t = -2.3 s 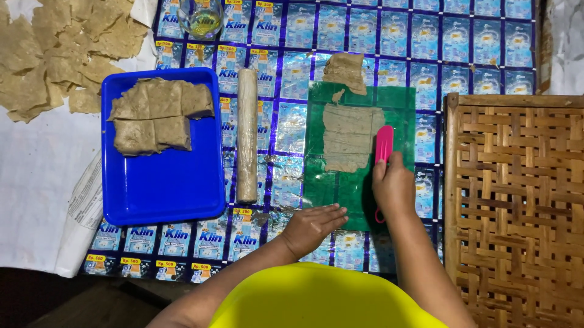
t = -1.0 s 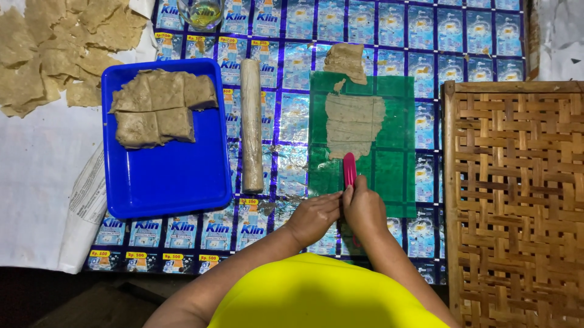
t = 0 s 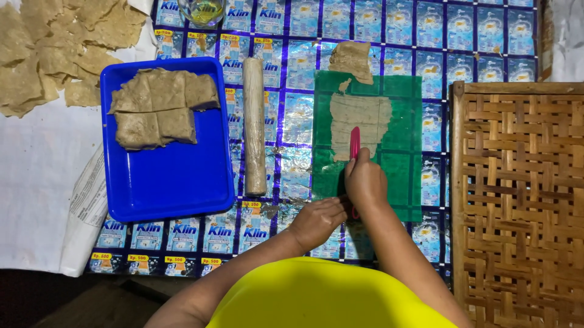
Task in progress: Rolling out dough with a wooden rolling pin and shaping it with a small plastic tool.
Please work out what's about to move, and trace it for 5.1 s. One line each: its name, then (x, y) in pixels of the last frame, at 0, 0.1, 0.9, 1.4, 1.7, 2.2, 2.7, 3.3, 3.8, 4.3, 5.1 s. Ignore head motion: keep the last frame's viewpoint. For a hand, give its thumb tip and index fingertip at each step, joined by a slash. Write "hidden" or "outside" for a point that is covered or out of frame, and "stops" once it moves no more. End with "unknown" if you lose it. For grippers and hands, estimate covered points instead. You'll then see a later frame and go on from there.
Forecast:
pink plastic spatula: (355, 160) (355, 156) (356, 122) (420, 139) (417, 142) (403, 142) (378, 153) (405, 159) (383, 121) (386, 122) (409, 139)
left hand: (345, 212)/(347, 214) (345, 213)/(348, 213) (345, 214)/(354, 208) stops
right hand: (352, 162)/(359, 162) (353, 157)/(359, 158) (354, 124)/(360, 123) (410, 144)/(414, 139) (409, 148)/(410, 143) (399, 147)/(399, 145) (372, 157)/(371, 154) (408, 163)/(407, 157) (384, 124)/(389, 125) (385, 123)/(391, 125) (405, 140)/(397, 128)

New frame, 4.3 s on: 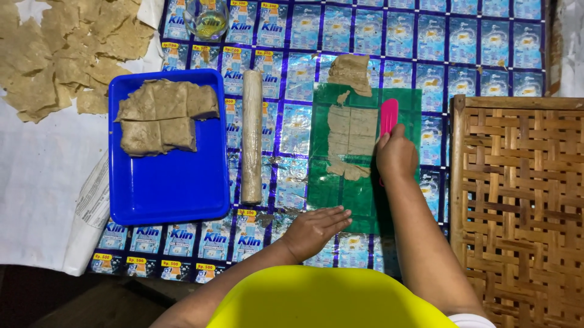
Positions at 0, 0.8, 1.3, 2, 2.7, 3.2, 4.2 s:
pink plastic spatula: (387, 135) (411, 153) (408, 132) (404, 129) (380, 150) (397, 129) (378, 134)
thin dough trimming: hidden (384, 128) (401, 100) (385, 104) (348, 121) (341, 98) (329, 94)
left hand: (338, 224)/(351, 219) (337, 225)/(350, 221) (337, 225)/(350, 221) (351, 218)/(344, 218) (351, 115)/(353, 108) (349, 126)/(350, 120) (331, 118)/(343, 124)
right hand: (386, 136)/(392, 137) (406, 154)/(398, 141) (411, 126)/(402, 127) (402, 130)/(404, 137) (382, 151)/(379, 154) (395, 132)/(396, 138) (380, 142)/(380, 135)

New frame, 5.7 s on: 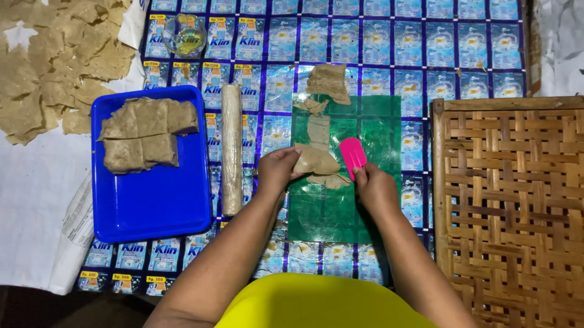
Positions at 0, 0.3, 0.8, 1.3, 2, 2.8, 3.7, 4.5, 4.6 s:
pink plastic spatula: (359, 170) (371, 168) (392, 169) (413, 170) (413, 170) (413, 170) (357, 202) (397, 88) (392, 86)
rectangular dough slice: (316, 160) (310, 166) (372, 167) (449, 140) (463, 127) (465, 112) stops
left hand: (297, 150)/(294, 149) (310, 157)/(313, 153) (375, 151)/(377, 147) (449, 121)/(448, 116) (465, 106)/(464, 103) (462, 102)/(466, 89) (324, 234)/(330, 222) (311, 91)/(312, 82) (318, 72)/(314, 63)
right hand: (356, 172)/(360, 178) (363, 160)/(367, 154) (419, 164)/(388, 164) (471, 151)/(468, 139) (478, 145)/(483, 127) (474, 165)/(482, 150) (365, 207)/(358, 197) (393, 99)/(392, 101) (392, 94)/(390, 97)

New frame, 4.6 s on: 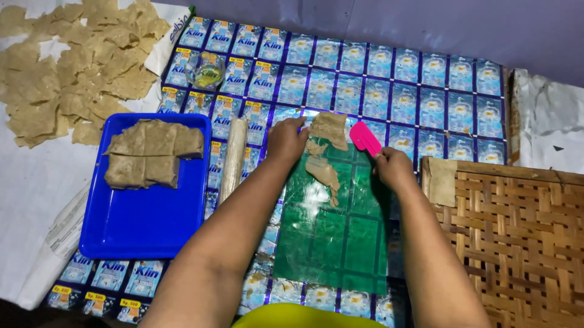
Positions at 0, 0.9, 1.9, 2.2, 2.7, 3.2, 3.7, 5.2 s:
pink plastic spatula: (376, 152) (374, 177) (306, 266) stops
wooden rolling pin: (232, 169) (232, 169) (281, 208) (331, 168) (338, 164) (337, 164) (327, 187) (372, 157)
thick squarish dough scrap: (329, 129) (337, 162) (333, 152) stops
left hand: (308, 130)/(306, 121) (324, 159)/(319, 156) (292, 217)/(305, 191) (332, 179)/(322, 155) (324, 146)/(315, 146) (322, 144)/(318, 118) (314, 188)/(309, 162) (322, 207)/(320, 204)
right hand: (377, 158)/(375, 160) (373, 184)/(370, 184) (347, 199)/(347, 186) (367, 155)/(375, 171) (364, 154)/(371, 165) (363, 150)/(374, 132) (351, 201)/(371, 175) (388, 204)/(408, 183)

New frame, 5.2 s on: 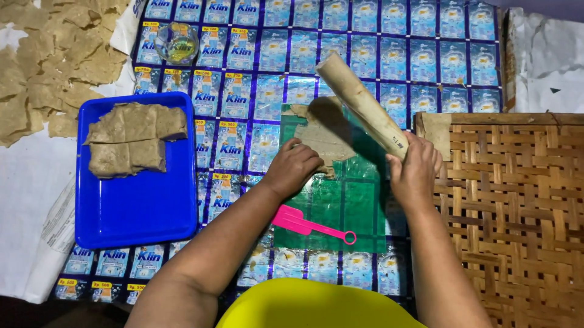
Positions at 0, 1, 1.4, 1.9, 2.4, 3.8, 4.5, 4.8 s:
wooden rolling pin: (367, 109) (322, 147) (320, 158) (325, 136) (322, 164) (378, 133) (352, 143) (322, 160)
left hand: (321, 167)/(318, 164) (297, 128)/(293, 113) (295, 156)/(291, 133) (293, 111)/(289, 89) (292, 168)/(289, 145) (270, 247)/(270, 231) (268, 231)/(275, 223) (297, 155)/(302, 135)
right hand: (386, 156)/(405, 133) (347, 147)/(356, 126) (344, 171)/(356, 144) (346, 112)/(355, 93) (346, 177)/(358, 146) (374, 181)/(387, 176) (370, 185)/(384, 168) (350, 173)/(348, 146)

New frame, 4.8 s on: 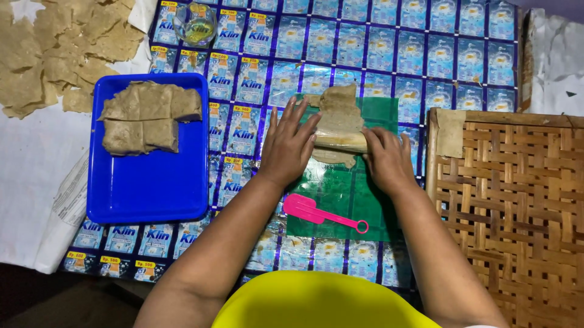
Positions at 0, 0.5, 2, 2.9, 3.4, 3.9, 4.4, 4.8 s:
wooden rolling pin: (339, 141) (341, 134) (339, 146) (341, 123) (344, 113) (339, 140) (328, 162) (286, 125)
left hand: (315, 134)/(321, 114) (322, 121)/(320, 99) (315, 147)/(315, 123) (324, 104)/(316, 85) (317, 83)/(312, 60) (311, 144)/(308, 121) (298, 163)/(299, 142) (275, 165)/(255, 150)
right hand: (364, 158)/(364, 130) (361, 140)/(374, 118) (359, 162)/(373, 133) (361, 115)/(376, 91) (363, 86)/(377, 62) (361, 149)/(372, 119) (356, 182)/(359, 155) (318, 220)/(316, 201)

